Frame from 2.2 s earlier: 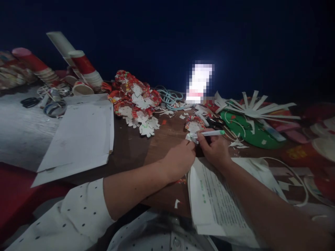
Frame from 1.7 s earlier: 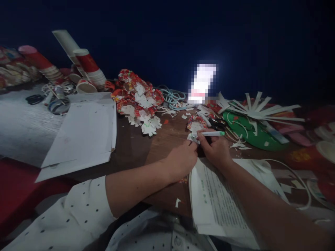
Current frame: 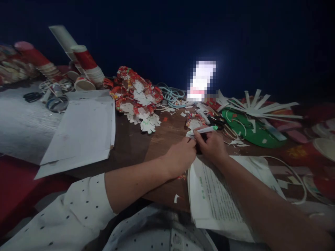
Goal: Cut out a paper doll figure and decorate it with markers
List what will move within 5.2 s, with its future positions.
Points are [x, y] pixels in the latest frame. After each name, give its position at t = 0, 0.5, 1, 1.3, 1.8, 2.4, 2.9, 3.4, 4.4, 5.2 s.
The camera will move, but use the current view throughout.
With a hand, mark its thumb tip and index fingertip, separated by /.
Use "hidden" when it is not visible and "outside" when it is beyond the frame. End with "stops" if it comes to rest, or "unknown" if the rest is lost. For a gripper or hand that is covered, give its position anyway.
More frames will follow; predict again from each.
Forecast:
white marker with green end: [206, 130] [246, 125] [239, 128] stops
red and white paper doll: [193, 126] [194, 128] [195, 130] [195, 130] [195, 130] [200, 113] [203, 91] [196, 97] [195, 97] [190, 98]
left hand: [193, 153]/[192, 153] [192, 153]/[192, 151] [182, 133]/[183, 131] [184, 133]/[181, 135] [188, 134]/[185, 135] [189, 121]/[189, 121] [182, 104]/[186, 98] [189, 99]/[190, 97] [194, 105]/[191, 98] [193, 101]/[190, 99]
right hand: [195, 132]/[194, 132] [242, 122]/[242, 113] [242, 129]/[255, 113] [215, 130]/[215, 138] [198, 137]/[200, 139] [206, 121]/[202, 122] [206, 96]/[203, 98] [200, 103]/[199, 104] [198, 105]/[195, 103] [193, 107]/[191, 107]

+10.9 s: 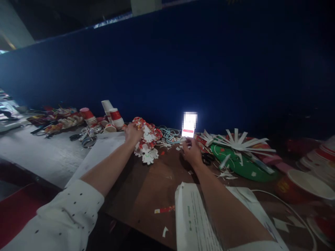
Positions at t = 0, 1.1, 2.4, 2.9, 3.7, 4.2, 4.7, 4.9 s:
small white paper strip: hidden [187, 138] [188, 143] [191, 140] [187, 137] [193, 136] [196, 134] [201, 135]
left hand: [141, 128]/[136, 124] [182, 139]/[185, 137] [182, 140]/[185, 138] [185, 138]/[187, 137] [183, 131]/[184, 135] [190, 136]/[189, 136] [194, 138]/[195, 140] [194, 139]/[195, 141]
right hand: [184, 142]/[185, 138] [186, 145]/[184, 140] [186, 149]/[191, 152] [192, 137]/[191, 139] [194, 135]/[191, 138] [193, 136]/[196, 136] [194, 134]/[196, 136] [199, 131]/[200, 134]

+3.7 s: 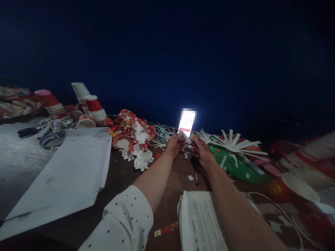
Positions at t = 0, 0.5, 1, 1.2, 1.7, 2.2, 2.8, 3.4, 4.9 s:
paper cup cut into radial strips: [230, 147] [230, 147] [230, 147] [230, 147] [230, 147] [231, 148] [234, 133] [192, 138] [188, 133]
small white paper strip: [186, 138] [193, 137] [197, 136] [202, 137] hidden hidden hidden hidden hidden
left hand: [183, 132]/[183, 135] [191, 138]/[189, 137] [195, 141]/[194, 142] [195, 141]/[194, 143] [192, 143]/[193, 144] [193, 143]/[194, 143] [194, 139]/[194, 141] [191, 139]/[189, 139] [187, 136]/[185, 136]
right hand: [194, 136]/[190, 139] [195, 139]/[196, 137] [196, 137]/[196, 137] [201, 133]/[201, 136] [231, 161]/[235, 162] [234, 143]/[235, 143] [234, 135]/[232, 140] [196, 142]/[199, 143] [205, 161]/[204, 156]

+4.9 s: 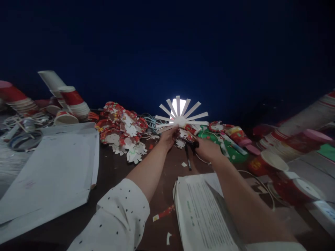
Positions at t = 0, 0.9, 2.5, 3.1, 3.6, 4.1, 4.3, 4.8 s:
paper cup cut into radial strips: [180, 122] [180, 120] [182, 123] [173, 118] stops
black scissors: [193, 144] [192, 136] [191, 140] [180, 140] stops
right hand: [198, 147]/[196, 143] [188, 131]/[193, 130] [186, 133]/[187, 132] [175, 142]/[178, 140] [178, 145]/[179, 141] stops

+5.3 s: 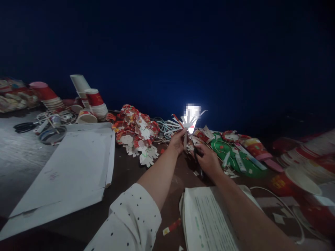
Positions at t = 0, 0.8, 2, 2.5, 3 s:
paper cup cut into radial strips: [187, 125] [193, 129] [198, 138] [197, 141] [197, 143]
black scissors: [196, 149] [204, 149] [208, 154] [209, 156] hidden
left hand: [188, 128]/[186, 130] [192, 132]/[190, 136] [193, 141]/[193, 142] unknown
right hand: [191, 151]/[192, 148] [203, 156]/[201, 152] [208, 159]/[209, 157] [208, 162]/[207, 157] unknown

